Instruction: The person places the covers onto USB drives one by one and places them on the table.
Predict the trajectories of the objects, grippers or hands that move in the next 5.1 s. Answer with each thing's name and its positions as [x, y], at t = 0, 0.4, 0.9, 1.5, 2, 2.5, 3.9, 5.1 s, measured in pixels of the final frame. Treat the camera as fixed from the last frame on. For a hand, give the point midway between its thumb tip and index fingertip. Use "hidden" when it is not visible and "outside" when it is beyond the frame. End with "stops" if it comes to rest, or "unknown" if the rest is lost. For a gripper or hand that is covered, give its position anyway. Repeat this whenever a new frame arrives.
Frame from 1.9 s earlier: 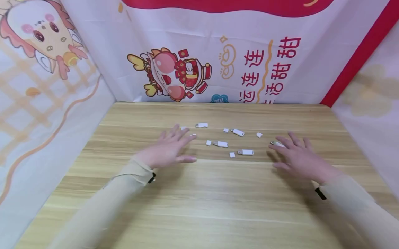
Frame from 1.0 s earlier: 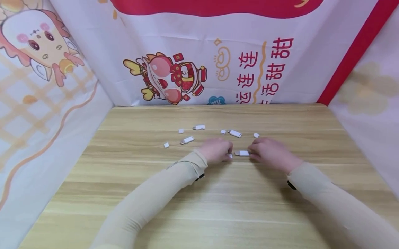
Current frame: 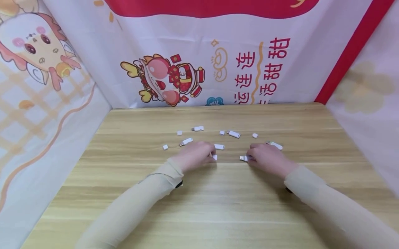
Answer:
white USB drive: [246, 158] [254, 168] [241, 182] [232, 183] [224, 184] [222, 184] stops
white USB cap: [214, 157] [206, 168] [206, 182] [207, 184] [208, 184] [209, 184] [213, 182] [215, 185]
left hand: [213, 159] [203, 170] [202, 182] [204, 184] [205, 184] [205, 185] [209, 182] [209, 186]
right hand: [247, 160] [253, 172] [240, 183] [230, 186] [222, 186] [221, 187] [217, 185] [219, 188]

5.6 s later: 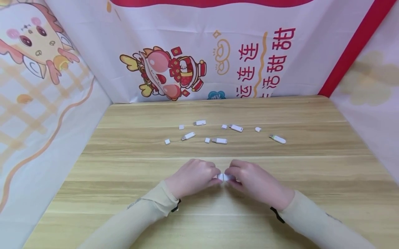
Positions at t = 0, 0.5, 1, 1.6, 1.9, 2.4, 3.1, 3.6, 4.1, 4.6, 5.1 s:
white USB drive: [227, 177] [227, 171] [226, 166] stops
white USB cap: [221, 177] [222, 170] [222, 166] stops
white USB drive: [220, 141] [220, 141] [220, 141] [220, 141] [220, 141] [220, 141] [220, 141] [220, 141] [219, 142] [228, 145] [238, 166]
white USB cap: [207, 140] [207, 140] [207, 140] [207, 140] [207, 140] [207, 140] [207, 140] [207, 140] [208, 141] [208, 145] [205, 170]
left hand: [215, 179] [218, 172] [217, 168] [218, 167] [218, 168] [216, 168] [204, 142] [207, 142] [206, 143] [207, 147] [205, 172]
right hand: [225, 179] [223, 173] [222, 168] [223, 168] [223, 168] [223, 168] [223, 145] [219, 140] [217, 144] [225, 148] [236, 168]

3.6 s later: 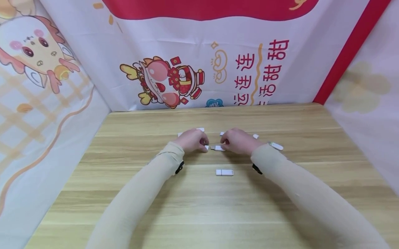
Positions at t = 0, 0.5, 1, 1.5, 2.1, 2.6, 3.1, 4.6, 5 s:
white USB drive: [219, 148] [218, 148] [227, 151] [237, 172] [238, 189] [237, 193] [234, 194] [229, 195] [228, 195]
white USB cap: [206, 147] [207, 147] [207, 152] [205, 176] [211, 191] [215, 194] [216, 194] [220, 196] [220, 195]
left hand: [206, 148] [205, 149] [206, 153] [204, 178] [208, 191] [213, 194] [214, 194] [217, 194] [217, 196]
right hand: [218, 146] [216, 150] [224, 154] [235, 174] [236, 190] [236, 193] [233, 195] [227, 196] [226, 196]

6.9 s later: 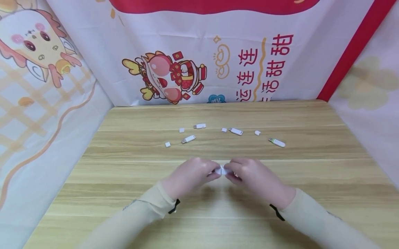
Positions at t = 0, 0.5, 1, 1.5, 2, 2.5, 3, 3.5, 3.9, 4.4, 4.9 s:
white USB drive: [225, 171] [226, 156] [226, 159] stops
white USB cap: [218, 171] [220, 156] [222, 159] stops
left hand: [218, 174] [219, 158] [219, 159] [218, 161] [215, 145] [223, 131] [223, 132] [221, 131] [219, 132] [218, 133] [214, 135]
right hand: [223, 173] [223, 159] [223, 160] [222, 161] [228, 149] [234, 132] [232, 130] [232, 133] [233, 134] [237, 138] [235, 139]

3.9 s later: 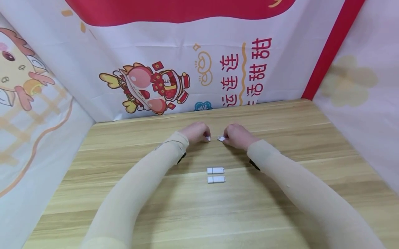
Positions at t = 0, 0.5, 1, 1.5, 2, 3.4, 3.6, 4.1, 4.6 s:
white USB drive: [223, 139] [225, 142] [225, 145] [227, 148] [232, 180] [223, 228] [221, 227] [216, 227] [215, 227]
white USB cap: [208, 138] [208, 141] [205, 143] [206, 142] [197, 178] [198, 230] [198, 229] [199, 228] [201, 227]
left hand: [207, 140] [205, 141] [201, 144] [205, 144] [199, 176] [200, 224] [200, 224] [201, 222] [204, 222]
right hand: [221, 141] [225, 145] [223, 147] [224, 149] [227, 180] [221, 226] [219, 228] [215, 226] [213, 225]

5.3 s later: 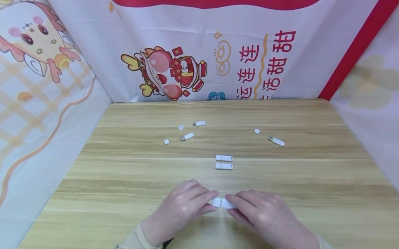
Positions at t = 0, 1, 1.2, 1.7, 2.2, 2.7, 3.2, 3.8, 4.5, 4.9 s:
white USB drive: [226, 203] [225, 206] [225, 207] [223, 190] [224, 158] [224, 149] stops
white USB cap: [216, 202] [217, 206] [216, 207] [216, 190] [218, 158] [219, 148] stops
left hand: [216, 200] [216, 206] [216, 205] [215, 189] [217, 160] [218, 151] stops
right hand: [223, 204] [222, 210] [221, 209] [220, 188] [223, 160] [222, 151] stops

